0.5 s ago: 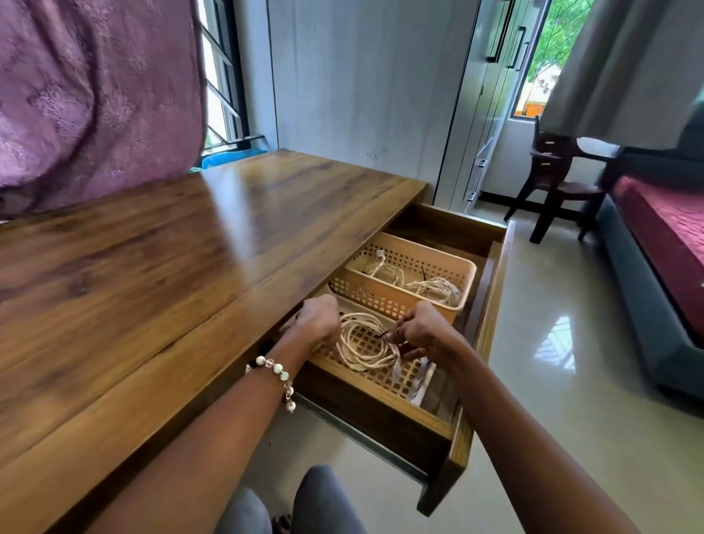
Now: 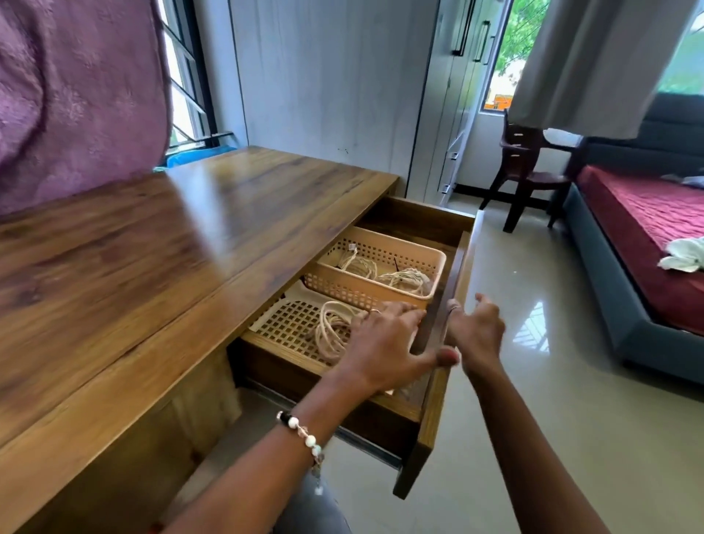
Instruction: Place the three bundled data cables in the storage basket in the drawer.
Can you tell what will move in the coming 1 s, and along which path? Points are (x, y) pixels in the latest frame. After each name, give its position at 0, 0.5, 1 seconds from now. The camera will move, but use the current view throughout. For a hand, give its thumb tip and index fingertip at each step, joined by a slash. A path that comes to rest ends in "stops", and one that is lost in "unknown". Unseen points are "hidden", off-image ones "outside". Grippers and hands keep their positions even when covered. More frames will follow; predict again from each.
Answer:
wooden desk drawer: (391, 322) (375, 314) (321, 302)
left hand: (458, 354)/(429, 310) (426, 364)/(396, 295) (312, 310)/(257, 252)
right hand: (453, 299)/(472, 293) (436, 291)/(431, 299) (306, 260)/(321, 284)

